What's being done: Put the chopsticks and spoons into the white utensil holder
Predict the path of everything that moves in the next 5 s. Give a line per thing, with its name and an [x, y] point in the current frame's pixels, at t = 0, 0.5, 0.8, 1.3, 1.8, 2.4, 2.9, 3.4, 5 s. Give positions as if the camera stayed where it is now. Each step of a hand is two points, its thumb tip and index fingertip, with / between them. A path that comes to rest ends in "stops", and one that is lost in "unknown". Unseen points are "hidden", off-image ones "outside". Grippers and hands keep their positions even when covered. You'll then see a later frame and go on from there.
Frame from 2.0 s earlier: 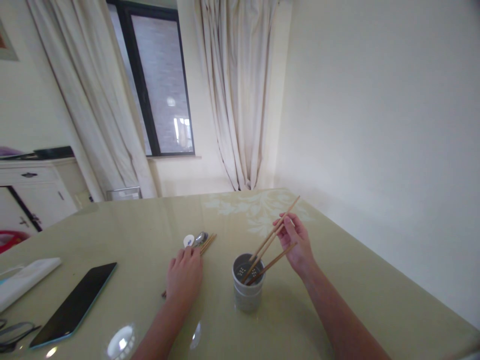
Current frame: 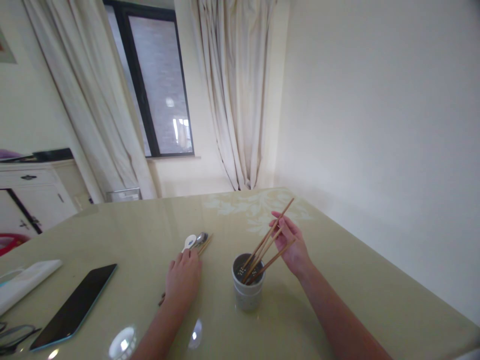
wooden chopstick: [269, 232] [232, 249] stops
wooden chopstick: hidden [204, 262] [224, 262] [278, 223] [273, 214] [285, 215] [266, 242] [254, 251] [251, 249]
wooden chopstick: hidden [187, 265] [187, 265] [187, 265] [187, 265] [187, 265] [187, 265] [187, 265] [234, 255]
left hand: [195, 260]/[195, 258] [207, 259]/[209, 263] [230, 260]/[231, 261] [234, 266]/[241, 254] [238, 272]/[245, 258] [240, 273]/[246, 258] [239, 273]/[244, 256] [240, 276]/[246, 259] [226, 261]/[229, 266]
right hand: [279, 219]/[273, 214] [249, 238]/[243, 242] [242, 243]/[237, 247] [296, 213]/[295, 219] [293, 214]/[293, 218] [305, 210]/[304, 211] [278, 223]/[273, 219] [255, 241]/[257, 243] unknown

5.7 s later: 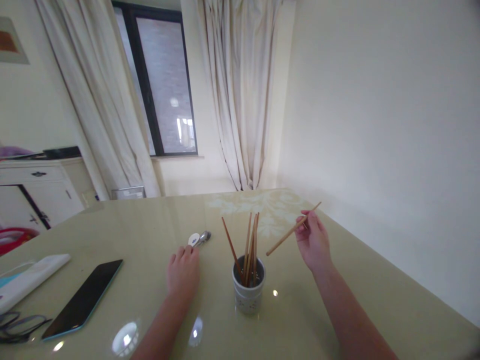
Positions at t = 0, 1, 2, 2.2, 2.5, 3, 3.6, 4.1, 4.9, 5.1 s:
wooden chopstick: [294, 229] [264, 248] [260, 251] stops
small metal spoon: [199, 243] [221, 254] [231, 250] [231, 250] [236, 249] [244, 251] [249, 247] [253, 245] [266, 240] [286, 237]
left hand: [191, 258]/[195, 256] [214, 258]/[216, 264] [227, 254]/[227, 257] [228, 255]/[228, 255] [232, 258]/[233, 255] [236, 264]/[239, 260] [236, 263]/[239, 260] [236, 264]/[239, 263] [224, 256]/[229, 259] [200, 250]/[203, 248]
right hand: [310, 213]/[303, 214] [266, 237]/[261, 237] [260, 244]/[263, 244] [264, 236]/[262, 245] [252, 241]/[250, 246] [254, 239]/[252, 247] [262, 231]/[263, 242] [267, 229]/[265, 236] [277, 224]/[275, 230] [293, 217]/[294, 222]

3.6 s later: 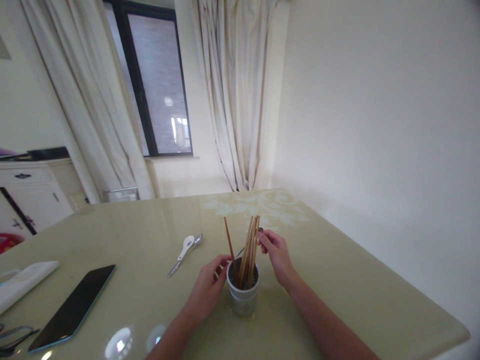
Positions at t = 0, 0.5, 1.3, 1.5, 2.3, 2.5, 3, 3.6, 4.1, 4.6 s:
small metal spoon: [244, 249] [247, 246] [261, 241] [280, 238] [261, 247] [256, 251] [251, 255] [246, 254] stops
large metal spoon: [186, 255] [186, 255] [186, 255] [186, 255] [186, 255] [194, 250] [198, 256] [206, 257] [227, 251] [241, 243]
left hand: [231, 264]/[235, 261] [231, 265]/[235, 263] [219, 258]/[224, 260] [195, 252]/[199, 250] [183, 258]/[184, 256] [184, 258]/[186, 258] [189, 259]/[191, 260] [199, 260]/[201, 265] [222, 257]/[223, 257] [224, 258]/[225, 259]
right hand: [257, 232]/[257, 242] [262, 230]/[260, 237] [271, 224]/[269, 230] [287, 218]/[288, 223] [274, 229]/[270, 231] [268, 231]/[265, 235] [262, 236]/[258, 239] [265, 228]/[260, 238] [244, 245]/[241, 247] [263, 228]/[260, 232]

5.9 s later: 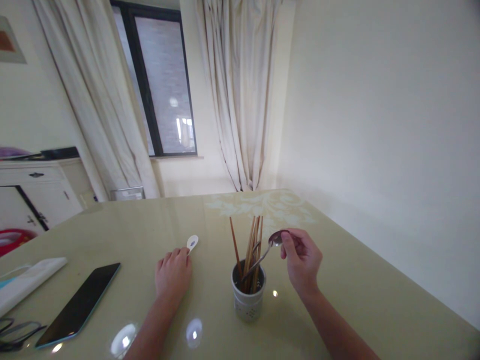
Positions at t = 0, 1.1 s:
large metal spoon: [263, 256] [250, 272]
right hand: [284, 233]/[282, 234] [254, 260]/[249, 255]

